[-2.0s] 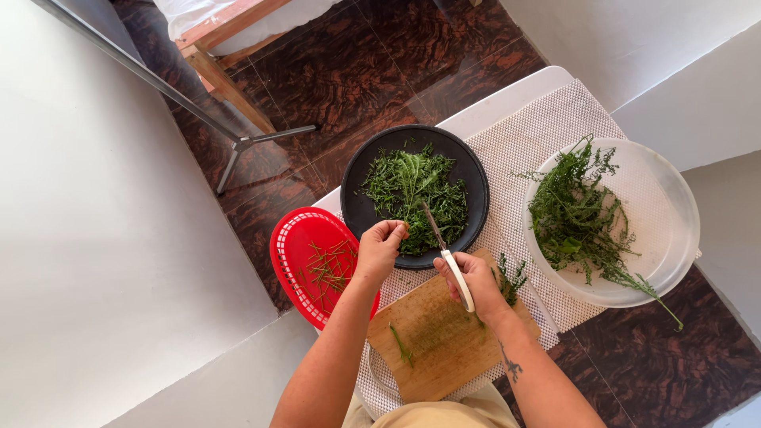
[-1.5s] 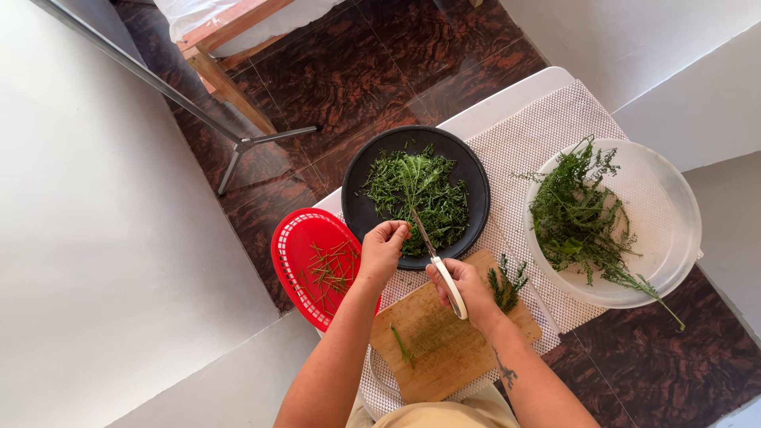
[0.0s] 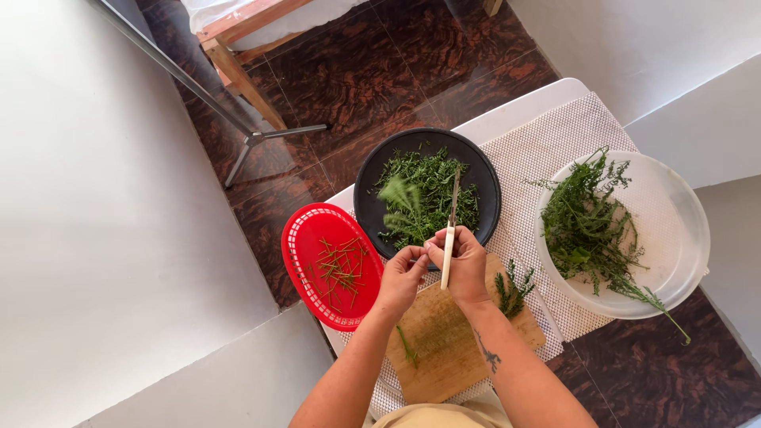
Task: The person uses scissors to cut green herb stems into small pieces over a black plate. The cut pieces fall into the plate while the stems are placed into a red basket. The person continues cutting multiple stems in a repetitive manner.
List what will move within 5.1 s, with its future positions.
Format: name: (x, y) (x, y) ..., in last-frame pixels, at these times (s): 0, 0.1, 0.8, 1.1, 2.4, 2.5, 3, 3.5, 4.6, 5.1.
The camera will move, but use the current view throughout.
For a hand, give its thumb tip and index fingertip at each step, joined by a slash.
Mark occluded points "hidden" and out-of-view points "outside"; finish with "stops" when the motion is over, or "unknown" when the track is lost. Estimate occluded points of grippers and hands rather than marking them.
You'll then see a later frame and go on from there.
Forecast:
white-handled scissors: (451, 228) (451, 228) (451, 232) (455, 255) (454, 265) (454, 266) (444, 268) (444, 269) (450, 271) (472, 266)
small bunch of green herb sprigs: (405, 212) (398, 221) (408, 203) (402, 202) (391, 199) (391, 199) (394, 197) (391, 199) (414, 202) (421, 222)
left hand: (427, 255)/(430, 257) (428, 255)/(431, 257) (419, 226)/(422, 227) (411, 226)/(414, 227) (405, 223)/(407, 222) (403, 223)/(406, 222) (406, 223)/(408, 223) (404, 223)/(407, 221) (411, 231)/(411, 227) (398, 246)/(397, 243)
right hand: (431, 244)/(437, 238) (430, 245)/(437, 238) (430, 247)/(437, 241) (447, 259)/(445, 274) (445, 272)/(448, 288) (446, 272)/(446, 288) (435, 273)/(440, 287) (434, 276)/(440, 290) (443, 277)/(443, 291) (470, 268)/(469, 290)

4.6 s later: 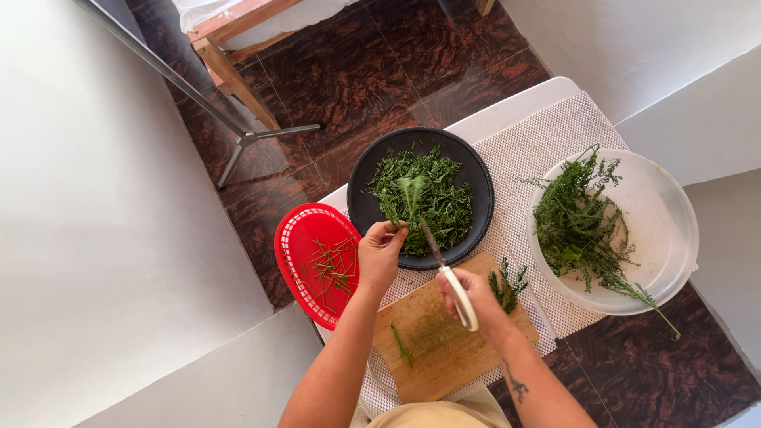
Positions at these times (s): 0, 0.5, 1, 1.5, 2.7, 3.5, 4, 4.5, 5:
white-handled scissors: (445, 270) (467, 265) (464, 265) (463, 270) (451, 275) (451, 275) (441, 280) (442, 280) (465, 267)
small bunch of green herb sprigs: (409, 201) (416, 221) (408, 228) (409, 223) (409, 224) (407, 222) (408, 221) (410, 222) (413, 232)
left hand: (405, 230)/(406, 226) (393, 246)/(392, 242) (384, 248)/(380, 243) (385, 245)/(382, 239) (387, 245)/(383, 237) (387, 243)/(383, 236) (392, 241)/(387, 235) (393, 241)/(390, 236) (391, 250)/(389, 241)
right hand: (438, 277)/(438, 290) (464, 268)/(464, 289) (461, 271)/(463, 291) (462, 274)/(460, 294) (447, 282)/(451, 300) (446, 283)/(449, 300) (433, 289)/(440, 300) (436, 289)/(444, 303) (462, 272)/(463, 293)

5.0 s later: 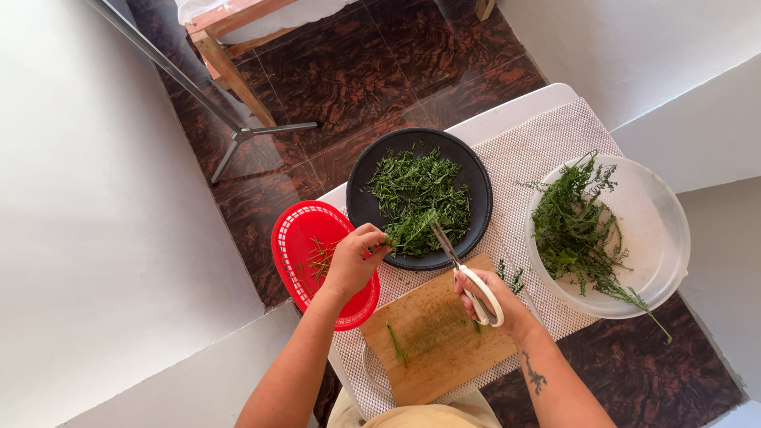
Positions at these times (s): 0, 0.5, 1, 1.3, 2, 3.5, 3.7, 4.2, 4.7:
white-handled scissors: (461, 267) (458, 269) (452, 273) (450, 274) (451, 272) (452, 267) (453, 267) (445, 272) (429, 275)
small bunch of green herb sprigs: (410, 232) (405, 235) (403, 232) (402, 232) (402, 232) (392, 230) (385, 228) (401, 229) (401, 237)
left hand: (389, 249)/(387, 241) (384, 252)/(382, 243) (385, 250)/(382, 242) (386, 250)/(383, 242) (385, 248)/(382, 240) (387, 237)/(376, 211) (387, 236)/(380, 218) (380, 224)/(387, 233) (379, 230)/(387, 245)
right hand: (458, 272)/(459, 293) (451, 275)/(457, 294) (448, 280)/(453, 298) (445, 281)/(450, 296) (444, 279)/(447, 292) (446, 268)/(444, 289) (446, 270)/(447, 292) (442, 275)/(436, 296) (432, 272)/(425, 298)

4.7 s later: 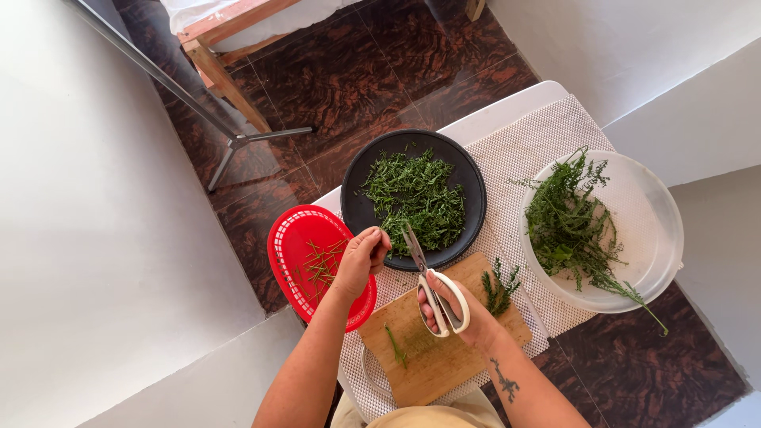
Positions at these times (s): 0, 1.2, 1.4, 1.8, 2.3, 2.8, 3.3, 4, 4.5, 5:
small bunch of green herb sprigs: (398, 238) (397, 239) (397, 239) (396, 226) (402, 221) (401, 222) (404, 224) (404, 225) stops
left hand: (377, 231)/(384, 246) (382, 240)/(387, 256) (382, 240)/(387, 254) (385, 227)/(389, 235) (391, 222)/(389, 218) (393, 225)/(392, 224) (396, 226)/(396, 225) (401, 230)/(399, 225) stops

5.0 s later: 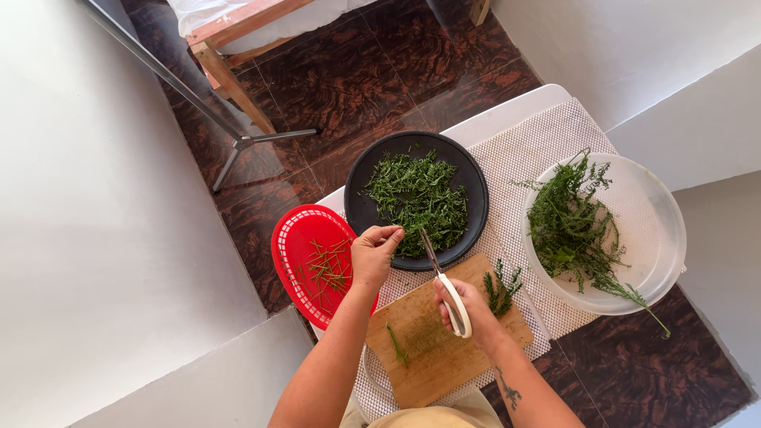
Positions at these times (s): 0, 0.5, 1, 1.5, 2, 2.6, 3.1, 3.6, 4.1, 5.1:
white-handled scissors: (441, 276) (440, 273) (434, 274) (434, 274) (427, 278) (427, 278) (432, 277) (431, 273) (445, 251) (416, 273)
small bunch of green herb sprigs: (409, 229) (408, 226) (407, 225) (401, 222) (399, 220) (400, 219) (402, 216) (342, 250) hidden hidden
left hand: (402, 232)/(401, 229) (402, 230)/(402, 228) (401, 228)/(401, 226) (397, 225)/(397, 222) (396, 223)/(396, 221) (398, 223)/(397, 219) (398, 220)/(400, 218) (342, 255)/(340, 253) (413, 245)/(415, 226) (351, 288)/(342, 286)
right hand: (437, 281)/(439, 301) (434, 278)/(437, 297) (427, 280)/(432, 296) (427, 280)/(430, 296) (417, 288)/(425, 300) (418, 289)/(422, 299) (422, 286)/(430, 300) (422, 280)/(436, 297) (439, 265)/(461, 261) (404, 288)/(430, 296)

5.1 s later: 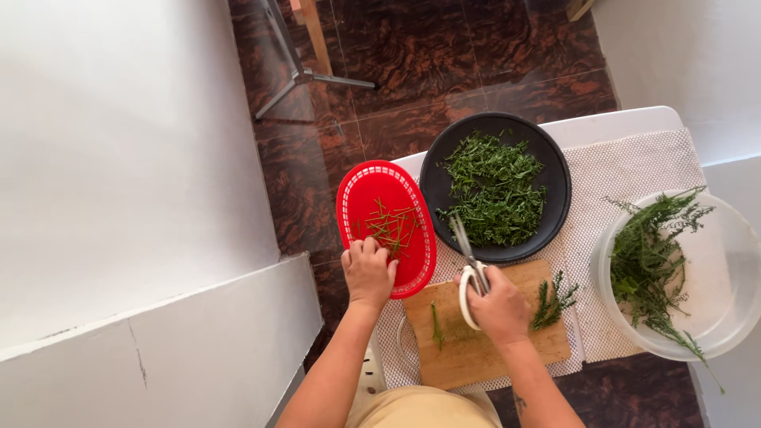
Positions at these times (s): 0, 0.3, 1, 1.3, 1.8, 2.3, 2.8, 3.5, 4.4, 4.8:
white-handled scissors: (471, 266) (456, 274) (421, 281) (419, 279) (414, 282) (441, 292) (552, 357) (559, 372) stops
left hand: (395, 262)/(386, 258) (393, 261)/(386, 259) (380, 261)/(374, 261) (377, 260)/(371, 260) (386, 256)/(381, 257) (400, 242)/(399, 229) (507, 336)/(501, 332) (512, 324)/(521, 316) (518, 326)/(511, 315) (507, 322)/(506, 315)
right hand: (456, 278)/(478, 292) (441, 289)/(465, 297) (416, 285)/(424, 304) (413, 284)/(422, 304) (408, 286)/(420, 306) (435, 303)/(438, 315) (536, 361)/(532, 368) (548, 380)/(554, 398) (548, 379)/(552, 393) (547, 378)/(550, 391)

